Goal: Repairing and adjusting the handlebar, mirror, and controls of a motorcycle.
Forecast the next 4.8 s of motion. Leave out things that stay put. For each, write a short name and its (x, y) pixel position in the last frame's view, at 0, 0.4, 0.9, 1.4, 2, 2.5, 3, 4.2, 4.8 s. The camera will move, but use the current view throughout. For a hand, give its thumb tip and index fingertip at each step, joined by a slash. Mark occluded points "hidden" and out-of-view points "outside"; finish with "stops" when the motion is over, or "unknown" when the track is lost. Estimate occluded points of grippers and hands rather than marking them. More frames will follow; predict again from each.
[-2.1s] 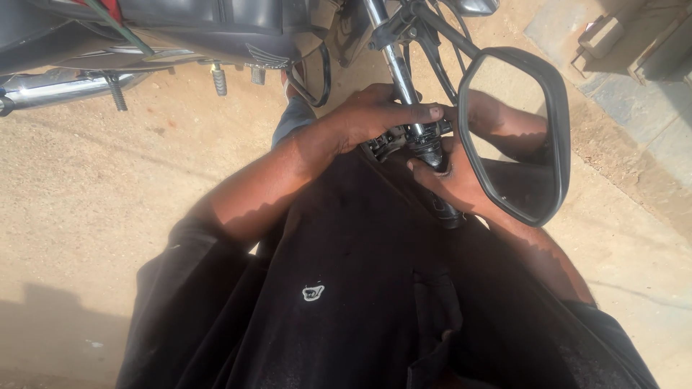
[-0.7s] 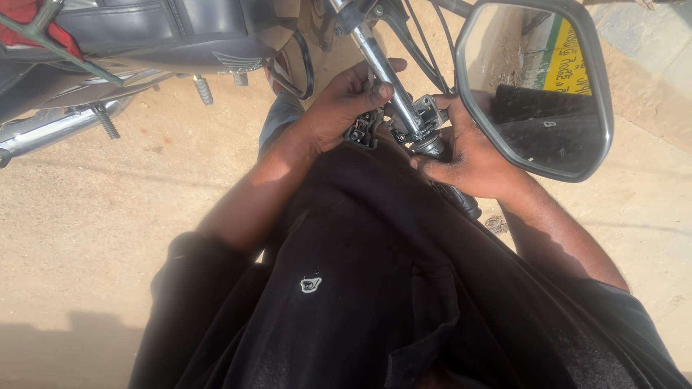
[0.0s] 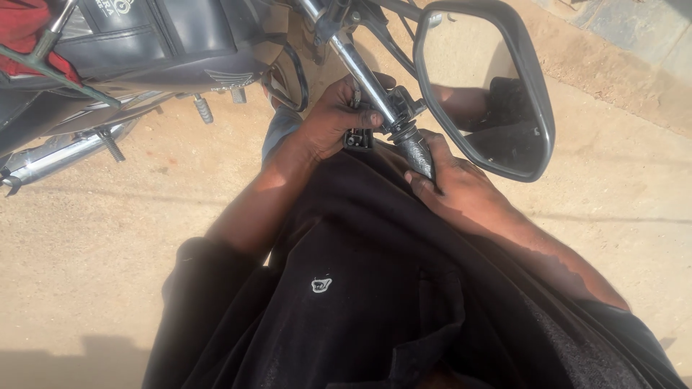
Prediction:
black throttle grip assembly: (415, 151) (407, 139) (386, 112) (384, 103) (390, 109) (385, 98) (378, 98) (380, 109) (416, 151)
black wired switch housing: (358, 135) (347, 125) (322, 111) (316, 102) (307, 95) (313, 100) (319, 103) (326, 108) (294, 98)
chrome handlebar with mirror: (355, 63) (349, 56) (323, 11) (319, 3) (325, 10) (327, 8) (321, 8) (312, 7) (345, 45)
left hand: (382, 121)/(392, 88) (360, 97)/(374, 72) (297, 36)/(355, 52) (339, 43)/(369, 59) (316, 20)/(363, 52) (298, 17)/(370, 51) (347, 45)/(369, 63) (355, 44)/(365, 60) (316, 48)/(324, 58)
right hand: (413, 177)/(424, 143) (402, 155)/(391, 136) (376, 128)/(368, 104) (369, 126)/(382, 115) (368, 125)/(381, 113) (374, 124)/(394, 101) (374, 126)/(396, 94) (366, 142)/(384, 117) (408, 186)/(415, 159)

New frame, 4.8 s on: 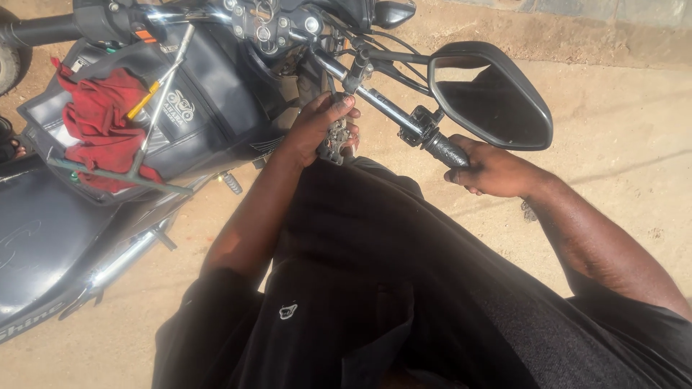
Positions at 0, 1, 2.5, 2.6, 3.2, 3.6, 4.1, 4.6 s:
black throttle grip assembly: (444, 150) (451, 152) (458, 151) (458, 153) (468, 130) (450, 132) (449, 132) (456, 131)
black wired switch housing: (336, 142) (326, 145) (358, 131) (359, 134) (365, 139) (369, 145) (366, 150) (372, 147)
chrome handlebar with mirror: (361, 91) (368, 97) (377, 98) (376, 99) (387, 110) (380, 104) (380, 104) (390, 112)
left hand: (346, 99)/(349, 106) (351, 108)/(349, 96) (371, 72)/(362, 79) (371, 72)/(363, 81) (375, 76)/(372, 83) (337, 107)/(363, 105) (341, 126)/(372, 120) (419, 147)/(399, 126)
right hand: (449, 179)/(445, 157) (441, 171)/(445, 113) (449, 161)/(443, 125) (449, 162)/(442, 124) (460, 148)/(449, 104) (444, 149)/(445, 108) (447, 152)/(454, 106) (457, 150)/(465, 112)

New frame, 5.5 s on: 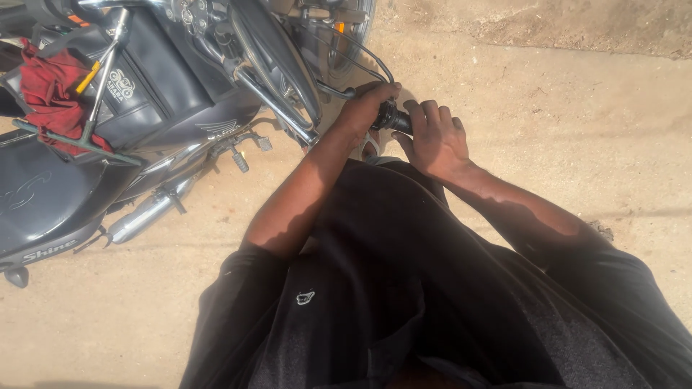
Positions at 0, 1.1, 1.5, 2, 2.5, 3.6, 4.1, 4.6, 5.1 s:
black throttle grip assembly: (399, 120) (399, 126) (392, 136) (400, 120) (398, 118) (387, 130) (392, 123) (385, 128) (401, 121)
left hand: (395, 85)/(397, 96) (385, 90)/(387, 100) (382, 101)/(383, 110) (381, 88)/(391, 103) (382, 85)/(394, 89) (370, 92)/(378, 100) (377, 84)/(385, 88) (371, 93)/(380, 89) (382, 87)/(392, 84)
right hand: (397, 138)/(411, 111) (401, 146)/(408, 122) (396, 157)/(403, 137) (403, 144)/(400, 127) (397, 141)/(396, 128) (392, 151)/(387, 146) (400, 138)/(407, 114) (394, 149)/(387, 148) (407, 140)/(400, 121)

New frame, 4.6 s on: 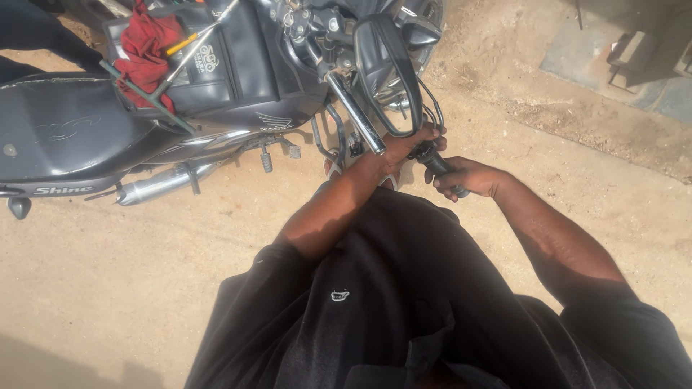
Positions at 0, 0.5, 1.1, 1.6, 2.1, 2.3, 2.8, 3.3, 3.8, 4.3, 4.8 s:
black throttle grip assembly: (435, 163) (451, 160) (435, 162) (438, 147) (420, 137) hidden hidden hidden hidden hidden hidden
red rag: (146, 56) (146, 56) (146, 56) (146, 56) (147, 32) (127, 36) outside outside (249, 134) (263, 153) (263, 154)
green-handled T-wrench: (156, 95) (156, 95) (156, 95) (156, 95) (156, 95) (156, 95) (156, 95) (156, 95) (158, 82) (168, 89) (166, 118)
yellow and green screwdriver: (181, 45) (181, 45) (181, 45) (181, 45) (181, 45) (181, 45) (181, 45) (181, 45) (173, 48) (191, 85) (184, 135)
left hand: (435, 128)/(441, 127) (447, 126)/(453, 126) (431, 131)/(442, 126) (416, 137)/(413, 118) (146, 55)/(123, 37) (103, 30)/(110, 34) outside outside (139, 80)/(111, 50) (150, 103)/(131, 74) (142, 127)/(137, 107)
right hand: (438, 184)/(429, 182) (451, 179)/(446, 162) (437, 184)/(432, 168) (434, 159)/(444, 140) (411, 150)/(427, 136) (404, 161)/(426, 143) (399, 210)/(419, 204) (317, 179)/(324, 189) (244, 141)/(248, 125) (260, 156)/(263, 146) (256, 155)/(259, 144)

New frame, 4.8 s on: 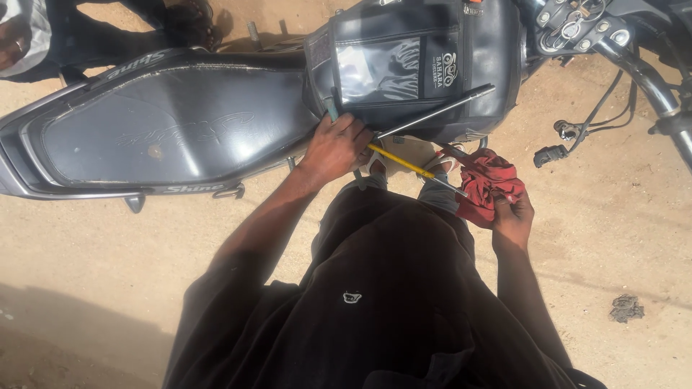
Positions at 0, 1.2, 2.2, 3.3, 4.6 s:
red rag: (489, 186) (378, 142) (425, 203) hidden hidden
green-handled T-wrench: (373, 136) (339, 75) stops
yellow and green screwdriver: (396, 159) (394, 44) stops
left hand: (365, 153)/(365, 132) (376, 137)/(372, 110) (416, 184)/(426, 170) unknown
right hand: (495, 192)/(497, 178) (382, 144)/(367, 115) (590, 211)/(592, 200) outside outside

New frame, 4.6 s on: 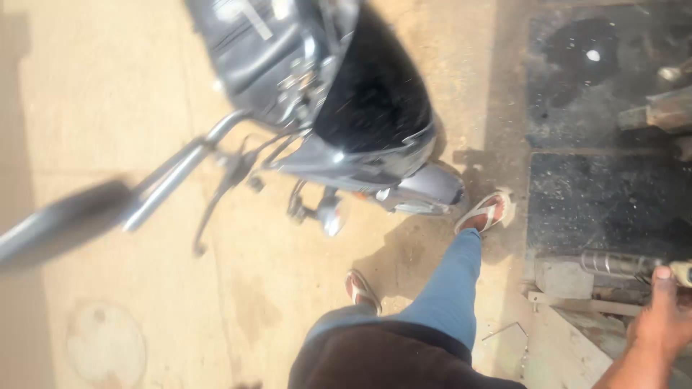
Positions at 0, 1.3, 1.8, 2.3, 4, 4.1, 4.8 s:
red rag: hidden (2, 233) (26, 70) (147, 40) outside outside outside
dark oil can with curved spout: (627, 266) (130, 371) outside outside outside outside (22, 287)
left hand: (233, 365)/(233, 378) (16, 195)/(33, 185) (10, 45)/outside (168, 35)/outside outside outside outside
right hand: (617, 276)/(636, 273) (105, 382)/(163, 348) outside outside outside outside/(3, 318) outside/(20, 319)

